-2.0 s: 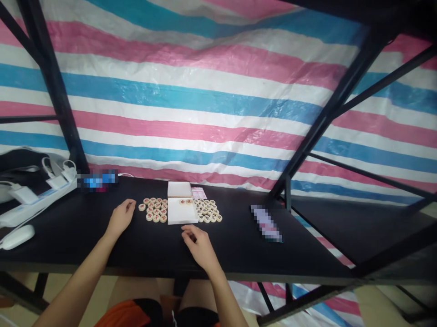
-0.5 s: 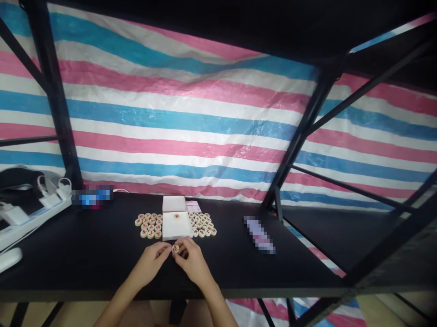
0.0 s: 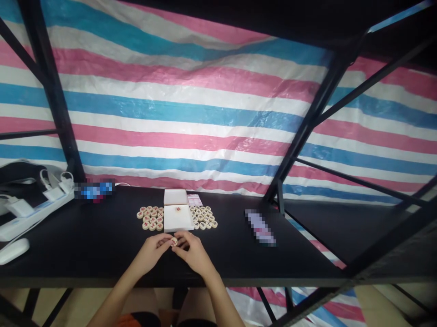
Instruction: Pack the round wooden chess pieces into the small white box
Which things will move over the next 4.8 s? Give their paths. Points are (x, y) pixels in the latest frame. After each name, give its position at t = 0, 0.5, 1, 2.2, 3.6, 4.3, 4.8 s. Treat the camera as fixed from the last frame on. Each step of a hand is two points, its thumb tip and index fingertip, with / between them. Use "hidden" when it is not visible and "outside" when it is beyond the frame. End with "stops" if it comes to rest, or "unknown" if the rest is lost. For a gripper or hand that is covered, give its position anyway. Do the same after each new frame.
round wooden chess piece with red character: (174, 241) (175, 240) (138, 225) (139, 221) stops
round wooden chess piece with red character: (178, 209) (178, 209) (178, 209) hidden (181, 240) (180, 240) (177, 240)
left hand: (173, 242)/(177, 241) (173, 243)/(177, 238) (139, 225)/(138, 225) (141, 212)/(142, 216) (170, 236)/(173, 241) (176, 247)/(180, 245) (174, 244)/(177, 246)
right hand: (174, 248)/(173, 239) (173, 244)/(173, 240) (175, 247)/(173, 238) (179, 209)/(177, 207) (180, 246)/(178, 236) (180, 241)/(179, 239) (180, 242)/(178, 242)

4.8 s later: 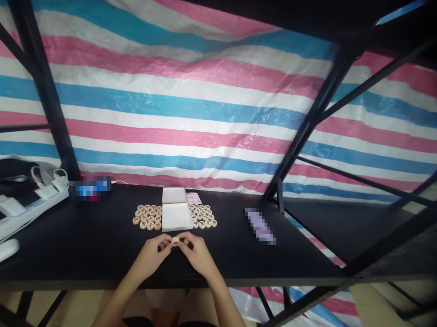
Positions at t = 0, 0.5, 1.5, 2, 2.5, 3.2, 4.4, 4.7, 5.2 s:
round wooden chess piece with red character: (175, 240) (174, 239) (133, 235) (136, 225) stops
folded white and red chessboard sheet: (193, 198) (193, 198) (193, 198) (193, 198) (193, 198) hidden (176, 237) stops
left hand: (172, 244)/(175, 246) (174, 244)/(176, 238) (133, 237)/(134, 235) (136, 227)/(134, 224) (166, 242)/(171, 239) (172, 244)/(178, 244) (173, 239)/(173, 246) (170, 234)/(168, 244) (166, 230)/(167, 236)
right hand: (178, 242)/(176, 241) (176, 245)/(175, 237) (181, 242)/(177, 236) (181, 242)/(177, 237) (199, 208)/(196, 206) unknown

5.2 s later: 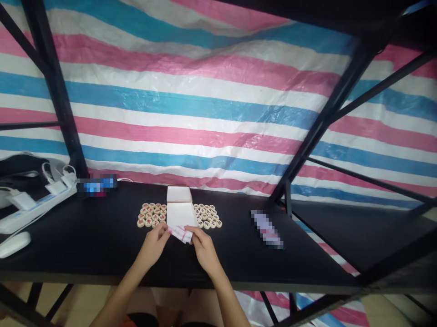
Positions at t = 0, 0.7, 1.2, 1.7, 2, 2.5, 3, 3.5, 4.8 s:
folded white and red chessboard sheet: (180, 233) (179, 236) (183, 232) (183, 234) (182, 232) (182, 232) (182, 230) (181, 237) (179, 216)
left hand: (171, 229)/(172, 235) (175, 235)/(175, 241) (180, 240)/(186, 236) (176, 236)/(177, 223) (173, 235)/(172, 217) (170, 234)/(178, 233) (175, 236)/(177, 238) (175, 235)/(172, 243) (171, 237)/(178, 231)
right hand: (192, 234)/(183, 231) (188, 238)/(186, 235) (183, 244)/(180, 240) (187, 238)/(182, 232) (190, 236)/(193, 223) (195, 237)/(185, 232) (191, 233)/(189, 239) (190, 234)/(189, 240) (185, 221)/(182, 224)

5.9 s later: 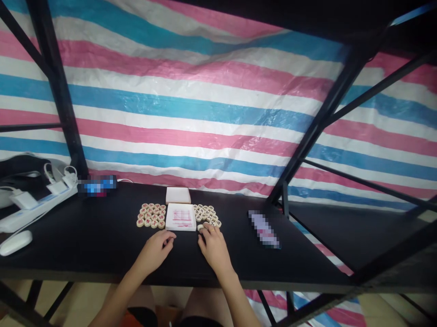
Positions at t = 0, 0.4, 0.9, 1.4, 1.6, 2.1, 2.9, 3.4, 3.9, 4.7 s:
round wooden chess piece with black character: (201, 227) (198, 228) (184, 235) (179, 241) (179, 241) (177, 240) (178, 240) (179, 240) (178, 238) (189, 213)
left hand: (171, 240)/(177, 240) (171, 240)/(177, 241) (171, 240)/(178, 237) (175, 242)/(181, 240) (177, 246)/(181, 241) (175, 243)/(179, 241) (175, 245)/(180, 238) (175, 243)/(179, 241) (175, 242)/(180, 233) (172, 242)/(179, 230)
right hand: (202, 235)/(198, 231) (201, 232)/(196, 223) (187, 239)/(185, 223) (189, 238)/(185, 224) (189, 237)/(186, 224) (188, 238)/(184, 225) (181, 244)/(178, 239) (182, 244)/(179, 241) (182, 243)/(179, 237) (189, 213)/(188, 209)

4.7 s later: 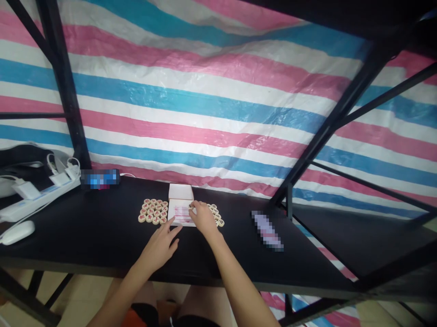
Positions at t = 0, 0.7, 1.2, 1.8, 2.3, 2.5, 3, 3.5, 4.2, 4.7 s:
round wooden chess piece with black character: hidden hidden (202, 217) (186, 237) (186, 235) (182, 235) (183, 236) (184, 237) (182, 233) (184, 236)
left hand: (175, 238)/(182, 227) (175, 237)/(182, 230) (174, 237)/(181, 233) (178, 239)/(183, 238) (180, 243)/(185, 236) (179, 241)/(184, 231) (180, 238)/(183, 233) (180, 239)/(184, 235) (180, 236)/(183, 231) (182, 238)/(184, 235)
right hand: (192, 210)/(191, 206) (199, 204)/(195, 202) (202, 219)/(199, 217) (187, 242)/(185, 230) (186, 237)/(187, 235) (183, 234)/(181, 233) (185, 234)/(183, 239) (186, 235)/(183, 239) (184, 239)/(183, 235) (187, 239)/(183, 237)

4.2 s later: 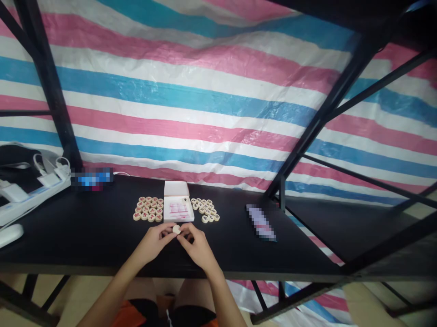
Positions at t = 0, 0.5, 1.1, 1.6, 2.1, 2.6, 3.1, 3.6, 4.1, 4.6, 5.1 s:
round wooden chess piece with black character: (177, 230) (179, 233) (182, 218) (178, 202) stops
round wooden chess piece with black character: (194, 201) (194, 201) (194, 201) (194, 201) (194, 201) (194, 201) (195, 196) (185, 231) (182, 237) stops
left hand: (175, 233)/(178, 227) (177, 235)/(179, 231) (171, 232)/(177, 220) (172, 235)/(177, 226) (170, 234)/(177, 227) (170, 235)/(177, 229) (171, 234)/(178, 231) (173, 236)/(178, 237) (177, 239)/(180, 240) (178, 237)/(179, 237) (177, 241)/(181, 236)
right hand: (179, 236)/(178, 231) (182, 235)/(178, 234) (183, 220)/(182, 217) (181, 203)/(179, 202) (196, 198)/(193, 196) (194, 200)/(191, 200) (194, 200)/(192, 196) (185, 236)/(184, 225) (181, 245)/(182, 239) (183, 238)/(180, 237) (181, 244)/(178, 235)

